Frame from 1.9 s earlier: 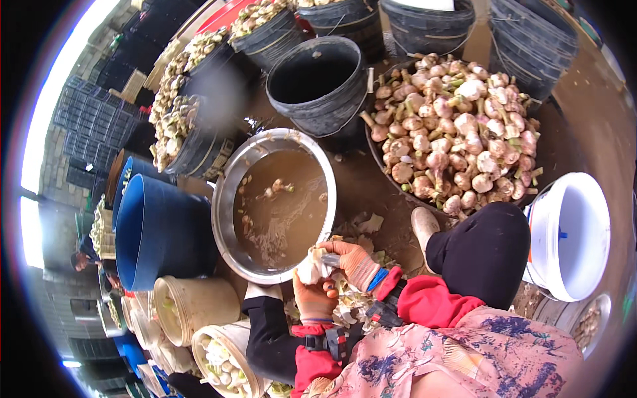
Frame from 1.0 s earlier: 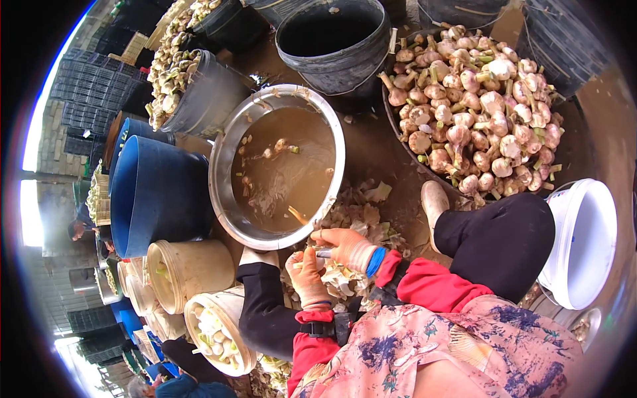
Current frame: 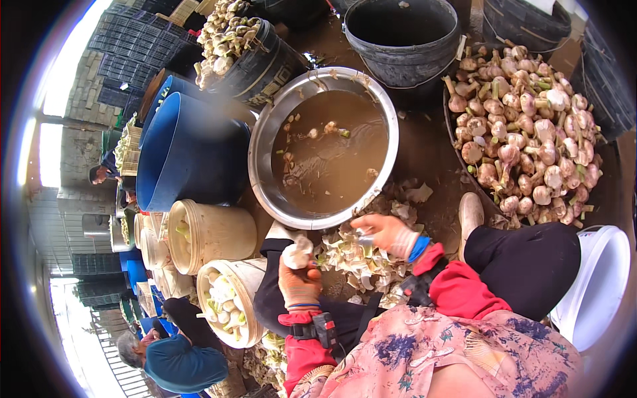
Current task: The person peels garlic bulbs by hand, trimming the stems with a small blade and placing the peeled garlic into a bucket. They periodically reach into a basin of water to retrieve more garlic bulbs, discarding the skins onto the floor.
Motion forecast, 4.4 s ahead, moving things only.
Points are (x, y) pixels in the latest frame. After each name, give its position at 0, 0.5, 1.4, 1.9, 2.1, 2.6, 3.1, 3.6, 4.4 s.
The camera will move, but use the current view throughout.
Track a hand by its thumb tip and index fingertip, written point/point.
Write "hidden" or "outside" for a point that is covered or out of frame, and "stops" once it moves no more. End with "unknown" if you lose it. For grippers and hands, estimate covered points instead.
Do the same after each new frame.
small metal blade: (365, 240) (372, 236) (402, 209) (373, 222) hidden hidden hidden hidden (355, 249)
garlic bulb: (296, 255) (219, 284) hidden hidden hidden hidden hidden hidden hidden
garlic bulb: (331, 128) (331, 128) (364, 148) (372, 227) (360, 234) (362, 234) (341, 237) (354, 227) (351, 255)
left hand: (292, 250)/(302, 248) (225, 282)/(230, 278) (354, 146)/(356, 144) (384, 238)/(374, 213) (380, 242)/(356, 216) (345, 235)/(349, 223) (307, 223)/(326, 217) (359, 235)/(343, 217) (341, 238)/(343, 242)
right hand: (363, 236)/(358, 223) (365, 240)/(360, 237) (394, 209)/(391, 204) (371, 222)/(365, 207) (363, 227)/(362, 214) (364, 226)/(357, 212) (348, 232)/(342, 228) (353, 246)/(353, 236) (358, 247)/(350, 226)

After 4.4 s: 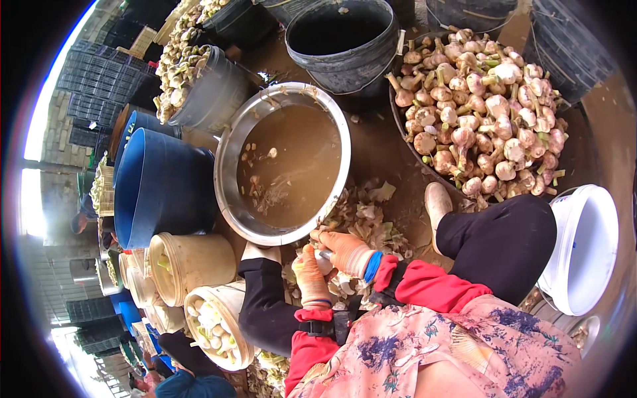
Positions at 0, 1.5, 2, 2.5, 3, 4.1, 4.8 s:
small metal blade: (324, 255) (327, 245) (325, 238) (352, 248) (355, 244) (338, 234) (334, 232)
garlic bulb: (320, 262) (321, 252) (302, 250) (160, 256) hidden hidden hidden
garlic bulb: (273, 152) (273, 152) (273, 152) (273, 152) (277, 154) (331, 244) (323, 241)
left hand: (309, 247)/(313, 250) (318, 255)/(311, 242) (298, 255)/(301, 242) (169, 263)/(173, 252) (276, 156)/(266, 154) (340, 245)/(325, 234) (323, 242)/(314, 232)
right hand: (327, 253)/(316, 233) (324, 244)/(318, 232) (325, 236)/(320, 232) (351, 247)/(354, 247) (351, 245)/(350, 242) (333, 229)/(327, 220) (327, 231)/(323, 221)

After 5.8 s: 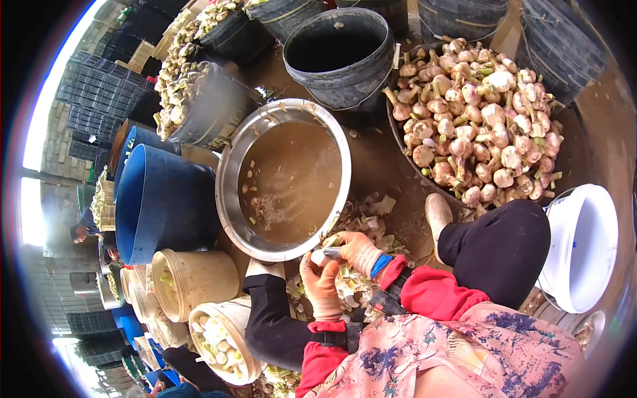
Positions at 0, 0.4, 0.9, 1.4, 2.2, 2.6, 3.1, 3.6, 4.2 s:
small metal blade: (332, 253) (332, 259) (335, 256) (336, 255) (335, 269) (338, 259) (365, 247) (359, 254) (346, 223)
garlic bulb: (320, 258) (318, 261) (319, 267) (312, 274) (328, 275) (327, 274) (313, 152) hidden hidden
left hand: (322, 260)/(319, 253) (302, 251)/(325, 256) (323, 272)/(326, 260) (310, 282)/(314, 271) (332, 282)/(329, 264) (332, 282)/(306, 254) (319, 163)/(300, 144) (262, 189)/(255, 182) (283, 184)/(284, 178)
right hand: (326, 255)/(326, 247) (325, 264)/(324, 257) (329, 258)/(325, 253) (331, 256)/(327, 252) (331, 272)/(322, 260) (330, 260)/(328, 253) (361, 244)/(360, 242) (355, 256)/(352, 254) (339, 225)/(335, 219)

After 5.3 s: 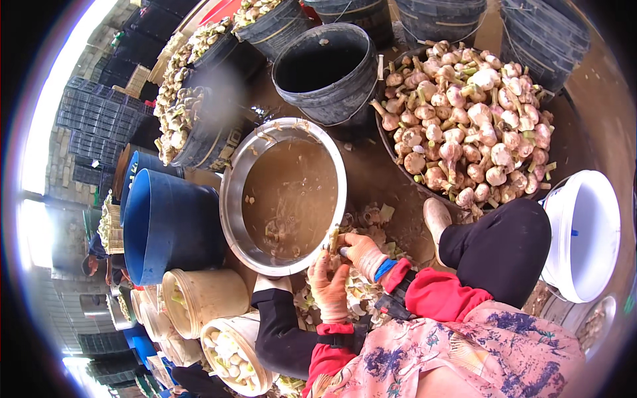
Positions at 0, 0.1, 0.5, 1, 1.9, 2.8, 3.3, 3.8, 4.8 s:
small metal blade: (343, 252) (338, 248) (341, 255) (343, 258) (336, 263) (336, 269) (363, 216) (352, 266) (345, 246)
garlic bulb: (332, 261) (329, 259) (325, 261) (330, 265) (331, 272) (328, 278) (312, 271) (297, 80) hidden
garlic bulb: hidden hidden hidden hidden (296, 231) (296, 231) (296, 231) (296, 231) (337, 258)
left hand: (343, 268)/(323, 253) (340, 267)/(323, 251) (312, 256)/(330, 250) (332, 267)/(328, 254) (315, 272)/(321, 263) (336, 281)/(320, 276) (303, 281)/(302, 268) (235, 155)/(255, 143) (344, 264)/(327, 245)
right hand: (339, 246)/(332, 240) (333, 248)/(329, 245) (338, 256)/(329, 248) (337, 262)/(330, 255) (329, 264)/(326, 252) (331, 266)/(323, 254) (359, 209)/(352, 204) (357, 263)/(347, 258) (340, 245)/(335, 228)

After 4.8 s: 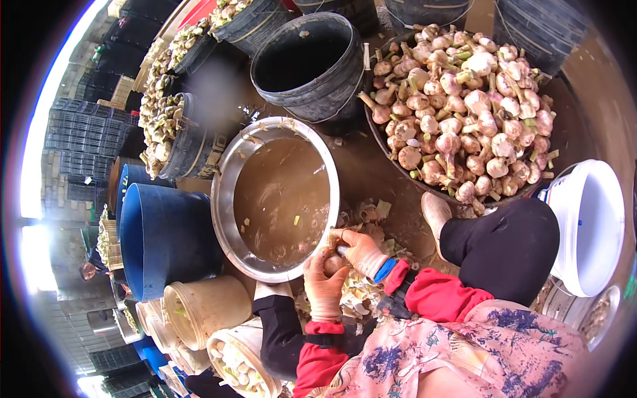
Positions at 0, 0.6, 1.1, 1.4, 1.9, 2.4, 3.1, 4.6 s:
small metal blade: (342, 250) (344, 257) (335, 265) (334, 262) (337, 256) (345, 257) hidden (335, 298)
garlic bulb: (334, 264) (320, 272) (329, 276) (325, 275) (325, 275) (339, 288) (322, 286) (320, 293)
left hand: (343, 269)/(323, 250) (304, 280)/(312, 264) (301, 273)/(338, 270) (302, 275)/(335, 268) (324, 290)/(318, 266) (329, 301)/(335, 280) (328, 289)/(315, 282) (303, 292)/(311, 285)
right hand: (337, 249)/(330, 232) (331, 259)/(322, 249) (333, 269)/(323, 261) (333, 267)/(321, 258) (333, 256)/(327, 253) (343, 250)/(338, 236) (328, 285)/(323, 276) (330, 306)/(328, 299)

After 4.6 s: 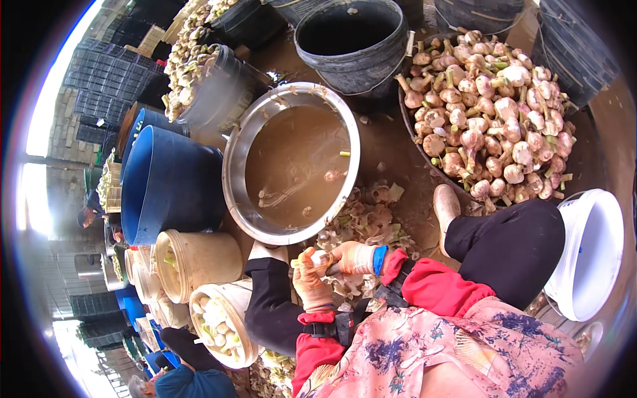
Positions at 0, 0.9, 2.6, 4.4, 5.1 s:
small metal blade: (332, 269) (355, 248) (345, 242) (341, 240) (352, 217)
garlic bulb: (331, 176) (331, 176) (339, 255) (337, 260) (314, 253)
left hand: (303, 256)/(312, 251) (196, 306)/(187, 312) (337, 257)/(333, 242) (329, 253)/(327, 239) (300, 257)/(308, 250)
right hand: (326, 276)/(326, 269) (358, 247)/(351, 241) (337, 244)/(332, 233) (332, 239)/(328, 222) (346, 211)/(341, 202)

